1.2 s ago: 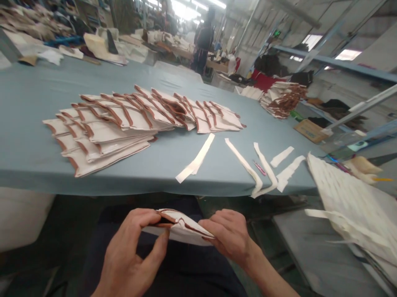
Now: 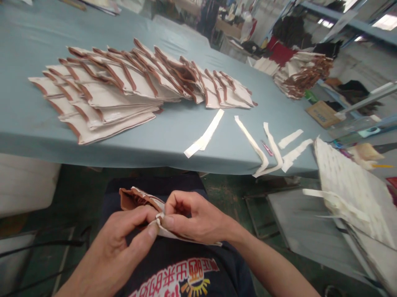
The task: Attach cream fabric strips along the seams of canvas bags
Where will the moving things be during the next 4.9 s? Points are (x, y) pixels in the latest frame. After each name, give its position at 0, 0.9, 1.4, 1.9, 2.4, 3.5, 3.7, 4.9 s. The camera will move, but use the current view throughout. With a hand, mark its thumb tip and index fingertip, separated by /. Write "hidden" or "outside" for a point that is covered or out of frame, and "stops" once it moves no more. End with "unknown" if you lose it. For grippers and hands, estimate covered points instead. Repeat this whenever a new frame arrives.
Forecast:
cream canvas bag with brown lining: (152, 210) (156, 204) (153, 203) (149, 205) (158, 214) (162, 212) (161, 213) (164, 227)
left hand: (160, 222)/(159, 237) (166, 212)/(169, 227) (161, 213)/(165, 227) (156, 208)/(157, 224) (157, 204)/(160, 222) unknown
right hand: (154, 226)/(171, 222) (166, 216)/(175, 216) (164, 214)/(170, 217) (160, 215)/(165, 216) (161, 216)/(170, 212) (172, 219)/(173, 213) (168, 224)/(171, 224) (151, 225)/(159, 204)

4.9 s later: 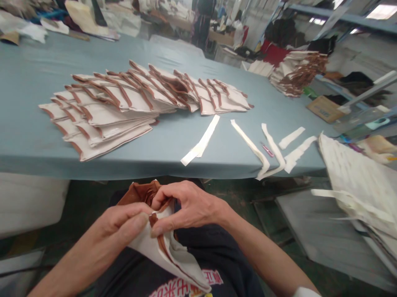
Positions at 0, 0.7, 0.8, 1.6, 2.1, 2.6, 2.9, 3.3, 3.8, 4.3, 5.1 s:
cream canvas bag with brown lining: (158, 239) (172, 208) (174, 206) (177, 207) (179, 209) (178, 209) (179, 207) (179, 209) (178, 211) (185, 208) (190, 194)
cream fabric strip: (203, 142) (203, 142) (203, 142) (205, 137) (205, 138) (206, 138) (205, 137) (204, 137) (203, 141) (205, 137) (215, 123)
left hand: (148, 213)/(148, 239) (172, 182)/(170, 190) (172, 179)/(171, 186) (183, 167)/(185, 158) (180, 167)/(179, 161) (182, 168)/(183, 159) (185, 166)/(183, 158) (187, 165)/(188, 155) (188, 165)/(188, 156) (196, 159)/(196, 150) (197, 155)/(197, 150)
right hand: (145, 238)/(153, 216) (183, 166)/(185, 159) (183, 163)/(184, 159) (194, 153)/(191, 159) (193, 156)/(192, 158) (194, 153)/(194, 156) (199, 148)/(197, 150) (194, 150)/(196, 150) (211, 132)/(209, 138) (209, 132)/(208, 135) unknown

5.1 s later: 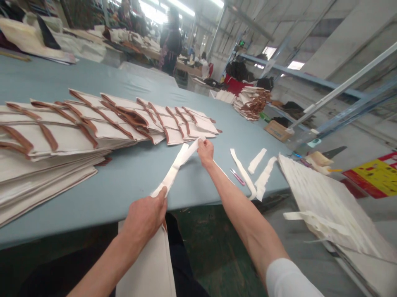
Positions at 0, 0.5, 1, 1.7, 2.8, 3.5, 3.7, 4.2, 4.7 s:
cream canvas bag with brown lining: (149, 266) (156, 252) (156, 255) (146, 277) hidden outside outside outside outside
cream fabric strip: (183, 158) (185, 152) (184, 150) (183, 140) outside outside outside outside outside
left hand: (162, 200)/(163, 191) (162, 201)/(164, 192) (165, 200)/(164, 190) (153, 208)/(160, 208) unknown

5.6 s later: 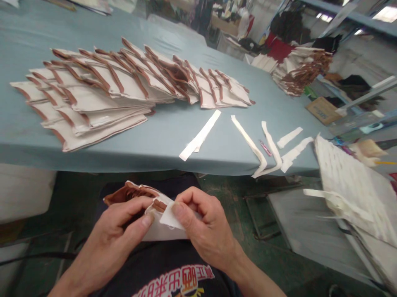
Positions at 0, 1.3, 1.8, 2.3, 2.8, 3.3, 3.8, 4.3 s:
cream canvas bag with brown lining: (152, 219) (148, 220) (146, 221) (148, 217) (143, 205) (144, 216) (148, 214) (166, 238)
cream fabric strip: (171, 216) (158, 202) (158, 199) (158, 200) (155, 207) (156, 226) (177, 239) (183, 267)
left hand: (158, 210)/(160, 220) (151, 204)/(158, 199) (151, 200)/(157, 201) (148, 204)/(156, 204) unknown
right hand: (170, 205)/(177, 220) (156, 193)/(158, 202) (153, 194)/(157, 205) (152, 197)/(157, 206) (149, 209)/(156, 215) (142, 218)/(160, 216) (149, 201)/(169, 212) (147, 221)/(141, 195)

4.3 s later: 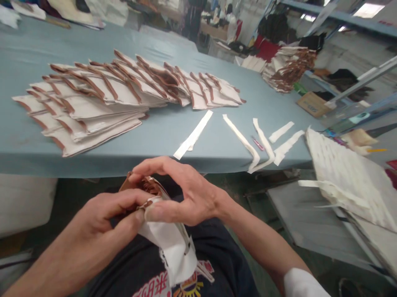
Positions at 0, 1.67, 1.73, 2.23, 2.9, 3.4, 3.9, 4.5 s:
cream canvas bag with brown lining: (158, 223) (149, 227) (149, 227) (145, 235) (152, 235) (157, 234) (154, 223) (152, 227)
cream fabric strip: (174, 246) (154, 252) (156, 252) (162, 256) (149, 265) (147, 264) (166, 257) (165, 260)
left hand: (146, 208)/(152, 219) (147, 207)/(142, 221) (146, 206)/(141, 222) (141, 210)/(148, 209) (126, 229)/(145, 224) unknown
right hand: (139, 206)/(133, 185) (150, 208)/(159, 211) (150, 207)/(159, 210) (151, 211)/(155, 212) (144, 227)/(149, 225) (151, 218)/(149, 220) (168, 212)/(159, 217) (166, 211)/(162, 220)

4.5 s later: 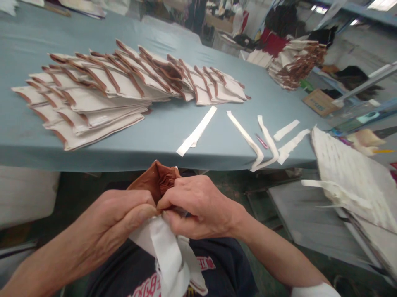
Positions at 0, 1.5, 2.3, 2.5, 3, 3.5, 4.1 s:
cream canvas bag with brown lining: (155, 224) (169, 224) (143, 230) (141, 231) (131, 239) (130, 239) (133, 234)
cream fabric strip: (168, 257) hidden (110, 260) (115, 268) (95, 282) (97, 284) (99, 272)
left hand: (151, 204)/(134, 231) (144, 196)/(157, 193) (148, 190)/(148, 205) (147, 191)/(151, 204) (139, 188)/(138, 208) (135, 189)/(141, 207) (145, 191)/(137, 208)
right hand: (169, 208)/(164, 217) (178, 193)/(185, 197) (163, 188)/(163, 185) (157, 192)/(162, 197) (149, 193)/(153, 197) (153, 192)/(154, 199) (149, 194)/(154, 199)

